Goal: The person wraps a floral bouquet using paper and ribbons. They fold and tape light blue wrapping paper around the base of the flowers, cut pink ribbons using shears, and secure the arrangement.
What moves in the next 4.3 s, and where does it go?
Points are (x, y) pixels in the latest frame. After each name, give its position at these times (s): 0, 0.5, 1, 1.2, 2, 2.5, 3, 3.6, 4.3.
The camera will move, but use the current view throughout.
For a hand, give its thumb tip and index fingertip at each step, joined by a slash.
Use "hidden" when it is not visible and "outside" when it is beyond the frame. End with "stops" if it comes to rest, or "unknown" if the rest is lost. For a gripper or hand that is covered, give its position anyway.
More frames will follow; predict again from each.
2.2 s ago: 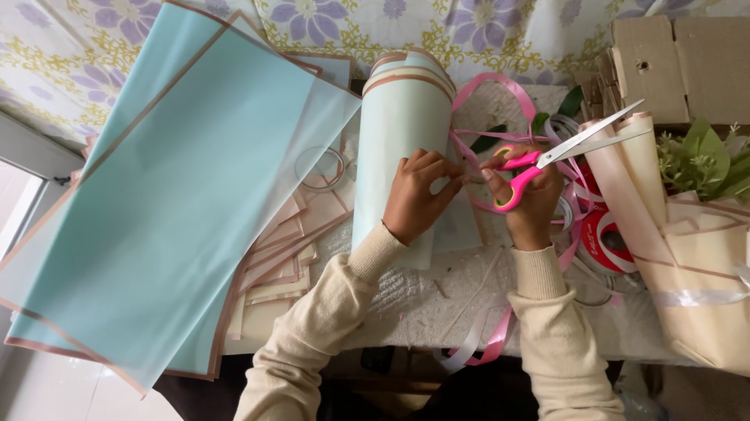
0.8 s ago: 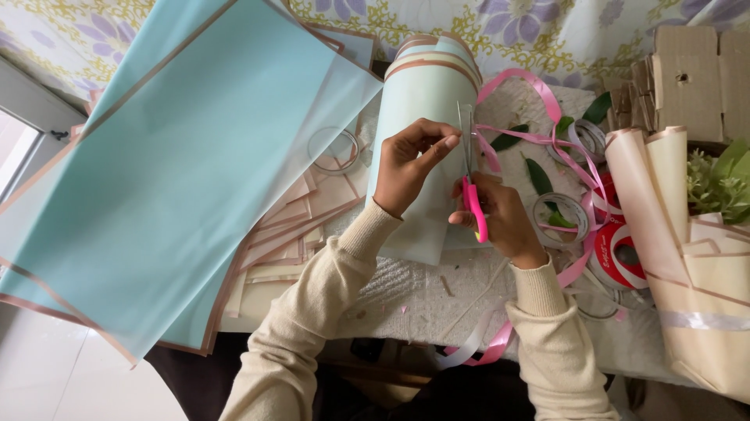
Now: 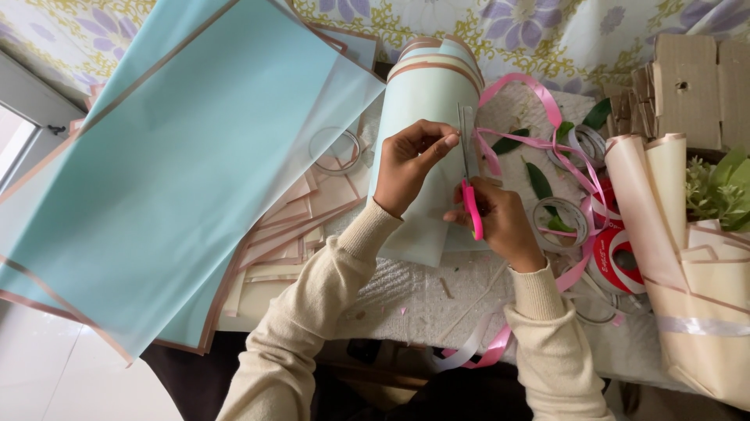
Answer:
pink-handled scissors: (466, 178) (460, 178) (461, 180) (476, 173) (434, 187) (568, 175) (559, 190) stops
paper-wrapped flower bouquet: (427, 146) (427, 146) (427, 146) (427, 146) (427, 146) (427, 146) (427, 146) (436, 160) (414, 161)
piece of clear tape: (464, 123) (462, 124) (454, 126) (454, 126) (439, 131) hidden hidden hidden hidden
left hand: (460, 138)/(459, 133) (460, 136)/(457, 133) (452, 135)/(453, 133) (452, 142)/(453, 139) (434, 128)/(403, 98) (425, 127)/(377, 78) (387, 125)/(342, 89) (446, 171)/(387, 114) (425, 169)/(369, 105)
right hand: (441, 215)/(453, 201) (439, 213)/(456, 204) (437, 214)/(456, 206) (449, 206)/(462, 198) (431, 222)/(464, 206) (550, 198)/(610, 168) (515, 204)/(509, 204) (462, 186)/(470, 190) (496, 201)/(508, 209)

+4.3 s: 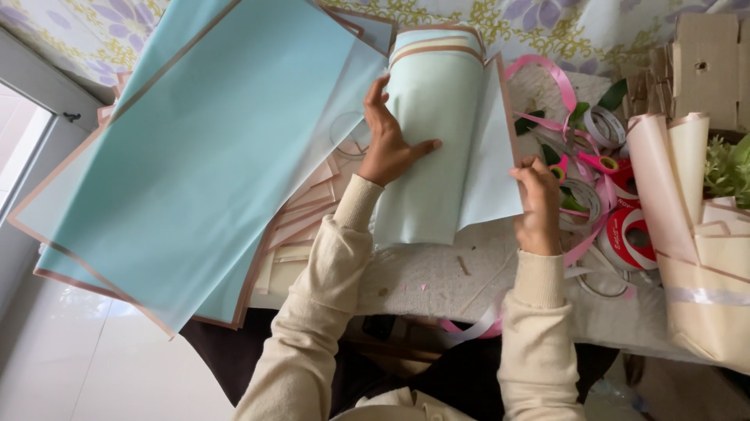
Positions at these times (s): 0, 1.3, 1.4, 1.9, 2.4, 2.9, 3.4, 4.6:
paper-wrapped flower bouquet: (430, 133) (360, 124) (361, 123) (456, 132) (391, 128) (382, 128) (383, 121) (331, 120)
light blue wrapping sheet with copper border: (451, 152) (430, 155) (425, 151) (492, 162) (460, 173) (448, 179) (454, 175) (406, 158)
left hand: (441, 142)/(385, 77) (362, 136)/(298, 73) (364, 133)/(299, 79) (459, 145)/(407, 87) (389, 134)/(324, 77) (380, 136)/(323, 79) (371, 144)/(381, 69) (363, 164)/(354, 120)
right hand: (512, 172)/(524, 180) (390, 144)/(384, 143) (392, 140)/(381, 143) (474, 145)/(485, 141) (403, 156)/(425, 154) (388, 201)/(384, 184) (369, 223)/(395, 156) (374, 224)/(368, 157)

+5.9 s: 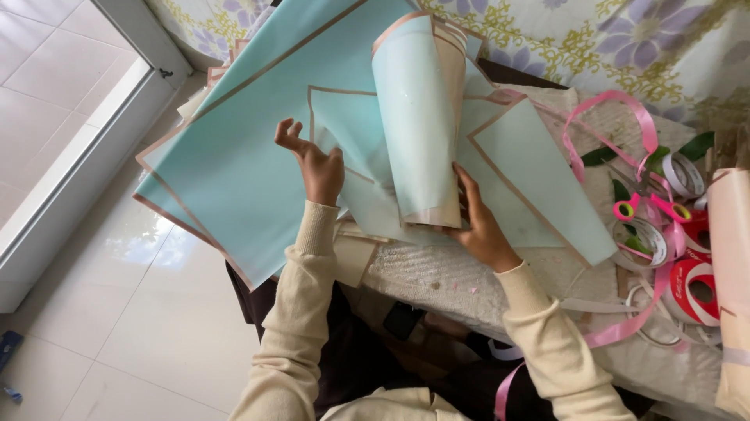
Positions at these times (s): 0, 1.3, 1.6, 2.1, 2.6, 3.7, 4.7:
paper-wrapped flower bouquet: (422, 123) (388, 142) (372, 135) stops
light blue wrapping sheet with copper border: (475, 170) (449, 174) (449, 174) (465, 180) (458, 176) (455, 177) (424, 171)
left hand: (334, 155)/(288, 120) (281, 159)/(253, 144) (287, 169)/(265, 151) (305, 183)/(275, 164) (312, 180)/(280, 161) (304, 194)/(259, 164) (341, 210)/(314, 154)
right hand: (431, 228)/(454, 162) (447, 248)/(439, 178) (338, 161)/(300, 146) (323, 132)/(298, 117) (325, 139)/(301, 130) (321, 146)/(297, 143) (366, 208)/(364, 206)

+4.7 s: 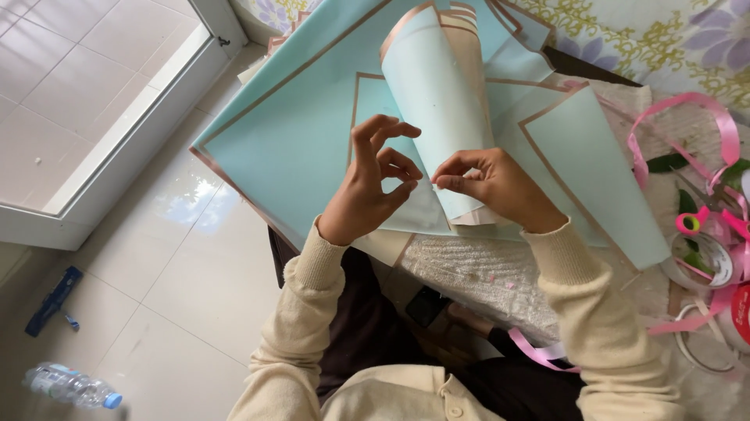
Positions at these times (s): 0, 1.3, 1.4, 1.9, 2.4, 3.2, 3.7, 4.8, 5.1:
paper-wrapped flower bouquet: (445, 115) (436, 123) (435, 122) (429, 112) (433, 113) (434, 114) (439, 113) stops
light blue wrapping sheet with copper border: (502, 152) (490, 156) (492, 158) (500, 155) (499, 154) (502, 161) (507, 166) stops
piece of clear tape: (427, 181) hidden hidden hidden (518, 117) (491, 137) (474, 143) stops
left hand: (409, 184)/(395, 122) (356, 183)/(316, 115) (359, 173)/(320, 109) (470, 142)/(479, 86) (479, 130)/(467, 100) (460, 167)/(477, 143) (465, 170)/(474, 144) (467, 169)/(473, 156) (463, 170)/(470, 153)
right hand: (434, 184)/(431, 183) (479, 173)/(525, 113) (475, 172)/(530, 113) (469, 171)/(526, 112) (474, 159)/(529, 114) (497, 138)/(496, 133) (475, 144)/(475, 137) (470, 139)/(475, 123) (471, 141)/(486, 127)

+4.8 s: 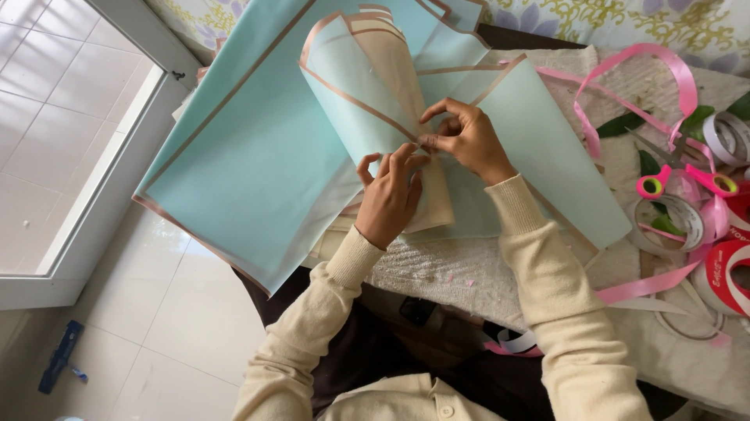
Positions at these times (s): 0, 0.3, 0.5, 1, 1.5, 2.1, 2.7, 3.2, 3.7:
paper-wrapped flower bouquet: (380, 119) (379, 120) (380, 119) (387, 114) (389, 115) (383, 117) (362, 139) (361, 146) (344, 153)
light blue wrapping sheet with copper border: (459, 166) (459, 165) (461, 164) (475, 156) (526, 139) (495, 129) (340, 177) (346, 177) (334, 182)
left hand: (418, 172)/(421, 158) (414, 173)/(417, 156) (415, 173)/(417, 153) (436, 161)/(449, 117) (457, 153)/(466, 113) (439, 129)/(422, 78) (255, 131)/(193, 118) (273, 158)/(232, 128) (350, 178)/(308, 151)
right hand: (418, 140)/(420, 122) (421, 141)/(435, 123) (431, 153)/(445, 128) (492, 154)/(523, 103) (613, 91)/(622, 98) (514, 30)/(523, 51) (267, 176)/(291, 169) (379, 150)/(405, 133) (371, 159)/(398, 142)

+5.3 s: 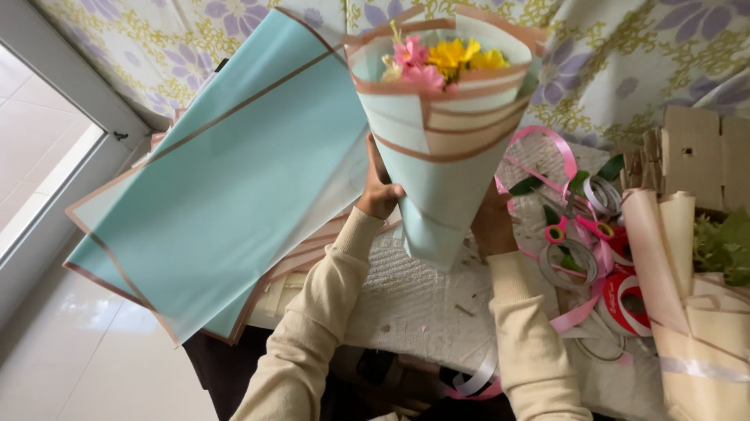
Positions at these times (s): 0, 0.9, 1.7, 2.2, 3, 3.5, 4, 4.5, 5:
paper-wrapped flower bouquet: (443, 146) (402, 147) (384, 144) (379, 145) (387, 152) (411, 165) (429, 171) (427, 166) (426, 165)
light blue wrapping sheet with copper border: (443, 181) (404, 163) (390, 157) (384, 155) (392, 165) (412, 178) (430, 186) stops
left hand: (400, 193)/(382, 118) (368, 148)/(360, 130) (346, 137)/(351, 130) (340, 136)/(351, 126) (338, 135)/(361, 125) (373, 153)/(364, 144) (395, 152)/(381, 137) (419, 158)/(385, 123) (439, 211)/(445, 157)
right hand: (467, 192)/(484, 162) (454, 189)/(457, 183) (430, 208)/(433, 203) (418, 226)/(417, 211) (464, 209)/(448, 178) (458, 213)/(450, 200) (424, 238)/(468, 187) (412, 244)/(435, 196) (449, 209)/(454, 196)

